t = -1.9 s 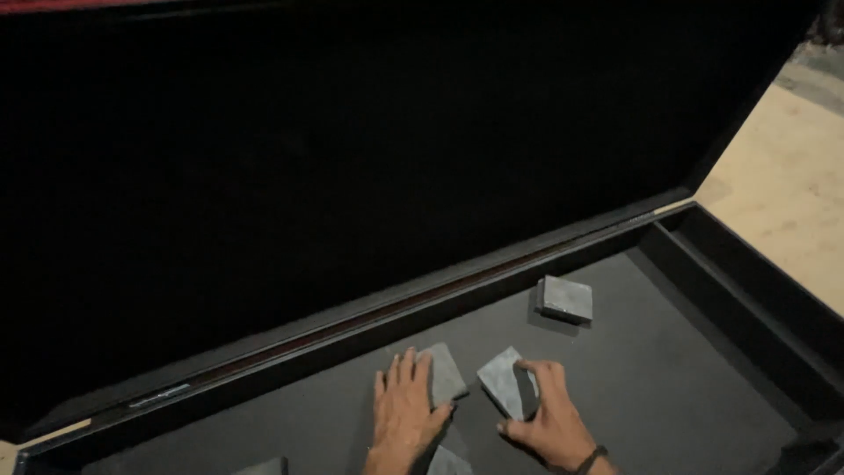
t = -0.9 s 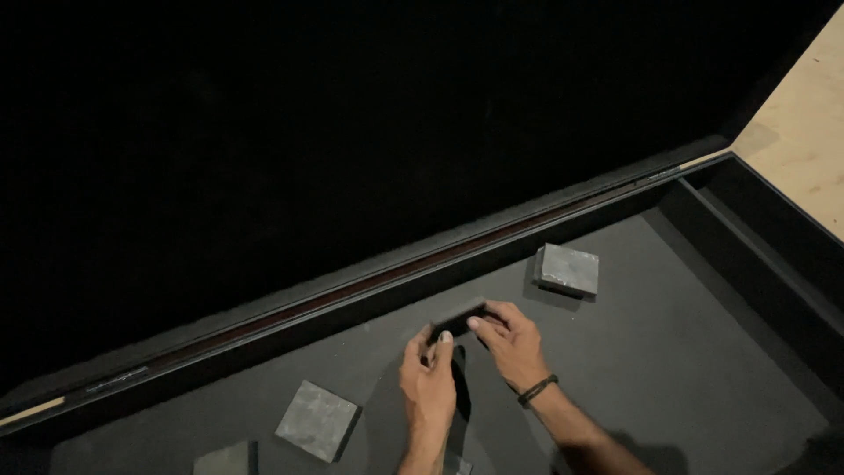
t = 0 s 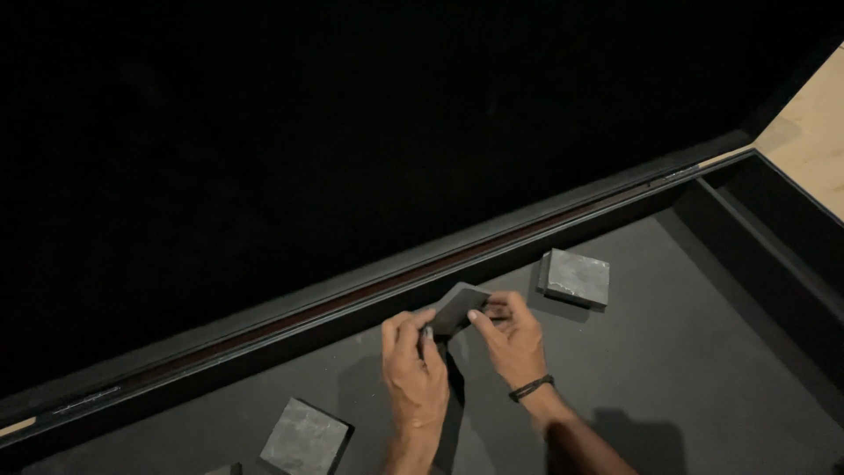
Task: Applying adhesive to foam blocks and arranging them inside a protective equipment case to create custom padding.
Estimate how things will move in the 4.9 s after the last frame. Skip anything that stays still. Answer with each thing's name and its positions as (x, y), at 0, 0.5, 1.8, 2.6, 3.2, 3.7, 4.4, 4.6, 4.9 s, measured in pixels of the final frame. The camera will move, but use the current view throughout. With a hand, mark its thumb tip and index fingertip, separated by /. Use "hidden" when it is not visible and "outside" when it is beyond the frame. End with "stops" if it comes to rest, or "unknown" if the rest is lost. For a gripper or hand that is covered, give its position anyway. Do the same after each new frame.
dark gray foam block: (456, 309) (456, 317) (449, 300) (444, 291) (444, 281) (446, 277) (457, 287) stops
thick stack of gray foam: (575, 278) (575, 278) (575, 278) (575, 278) (575, 278) (575, 278) (584, 274) (575, 278) (588, 299)
left hand: (429, 331)/(435, 314) (426, 335)/(421, 324) (419, 312)/(417, 307) (417, 313)/(416, 316) (414, 300)/(413, 275) (427, 298)/(416, 278) (395, 300)/(412, 283) (400, 305)/(416, 279) (417, 323)/(437, 286)
right hand: (474, 313)/(490, 297) (477, 316)/(481, 310) (479, 290)/(469, 282) (476, 287)/(476, 290) (464, 284)/(471, 252) (452, 279)/(478, 259) (561, 264)/(546, 249) (573, 291)/(555, 276) (539, 311)/(528, 304)

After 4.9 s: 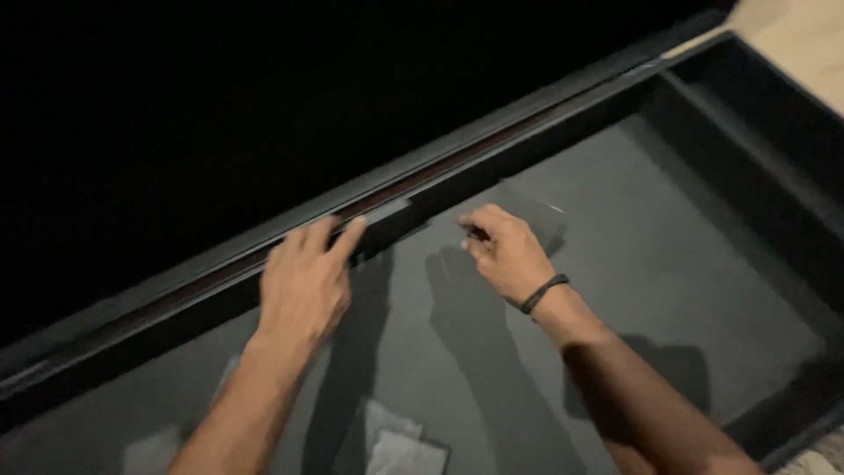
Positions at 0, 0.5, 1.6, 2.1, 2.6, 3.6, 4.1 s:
gray foam block: (406, 458) outside outside outside outside outside outside
left hand: (338, 265)/(357, 222) outside/(377, 398) outside outside outside outside outside
right hand: (468, 240)/(457, 233) (437, 473)/(425, 410) outside outside outside outside outside

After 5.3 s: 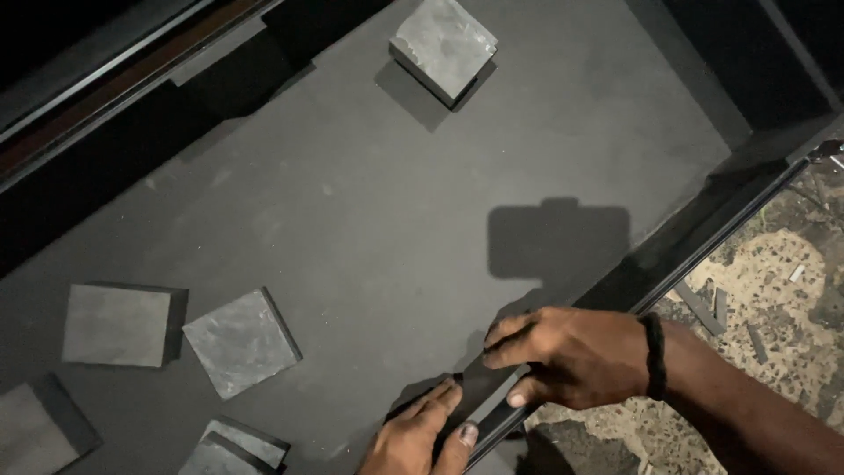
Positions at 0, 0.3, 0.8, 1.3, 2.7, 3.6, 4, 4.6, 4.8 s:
glue-smeared gray foam block: (224, 459) (224, 459) (224, 459) (224, 459) outside outside outside outside outside
left hand: (473, 418)/(461, 384) (479, 422)/(464, 392) (478, 426)/(472, 388) (476, 433)/(484, 383) outside/(196, 460) outside outside outside outside
right hand: (514, 396)/(482, 364) (517, 394)/(485, 382) (504, 399)/(528, 407) (527, 425)/(496, 381) (327, 457)/(240, 408) outside outside outside outside

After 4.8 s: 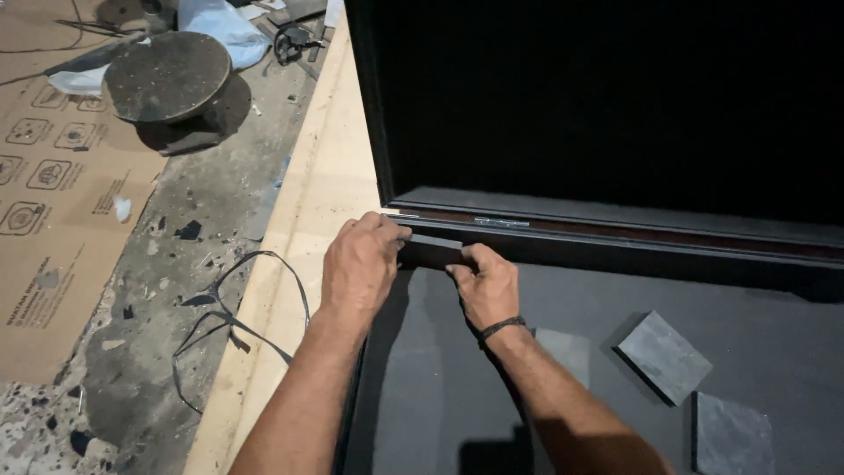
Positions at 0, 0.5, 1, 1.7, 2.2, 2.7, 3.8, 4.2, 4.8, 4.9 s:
glue-smeared gray foam block: (430, 251) (429, 249) (433, 244) (433, 246) (430, 246) (403, 242) (405, 234) (425, 234) (418, 243) (418, 243)
left hand: (395, 242)/(405, 241) (395, 243)/(405, 233) (401, 228)/(406, 227) (399, 226)/(401, 226) (387, 226)/(398, 219) (386, 250)/(381, 212) (384, 248)/(374, 214) (396, 236)/(397, 232) (466, 395)/(458, 355) outside/(498, 461)
right hand: (453, 265)/(461, 260) (447, 259)/(458, 256) (444, 263)/(459, 266) (435, 269)/(444, 282) (428, 266)/(426, 278) (397, 239)/(415, 225) (403, 243)/(411, 214) (443, 245)/(451, 225) (600, 419)/(595, 413) outside

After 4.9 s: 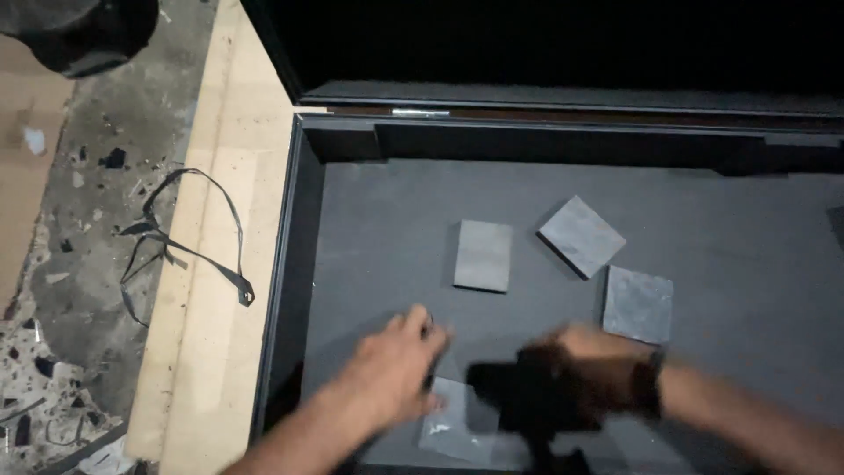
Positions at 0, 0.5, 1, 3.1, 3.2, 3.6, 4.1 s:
glue-smeared gray foam block: (456, 422) (399, 428) (393, 455) hidden (332, 444) outside (330, 474)
left hand: (426, 382)/(430, 338) (357, 420)/(369, 414) (340, 460)/(355, 452) (303, 419)/(305, 407) outside/(299, 470) outside/(281, 471) outside
right hand: (521, 387)/(523, 383) (448, 421)/(437, 409) (430, 447)/(418, 438) unknown

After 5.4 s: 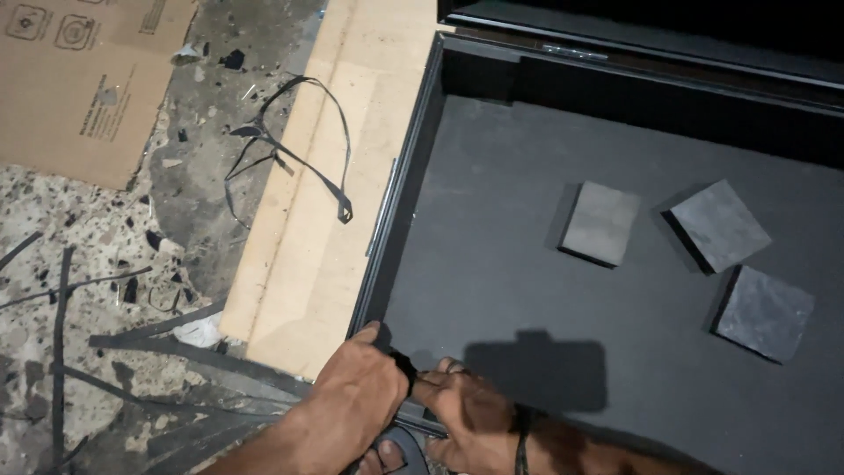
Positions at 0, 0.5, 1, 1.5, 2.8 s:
glue-smeared gray foam block: (414, 400) (412, 394) (421, 400) (379, 384) (375, 388)
left hand: (386, 401)/(381, 418) (384, 402)/(386, 403) (392, 393)/(391, 400) (304, 420)/(335, 320) (315, 393)/(337, 362)
right hand: (432, 441)/(403, 392) (409, 424)/(406, 367) (423, 442)/(395, 401) (428, 417)/(370, 364) (374, 430)/(357, 368)

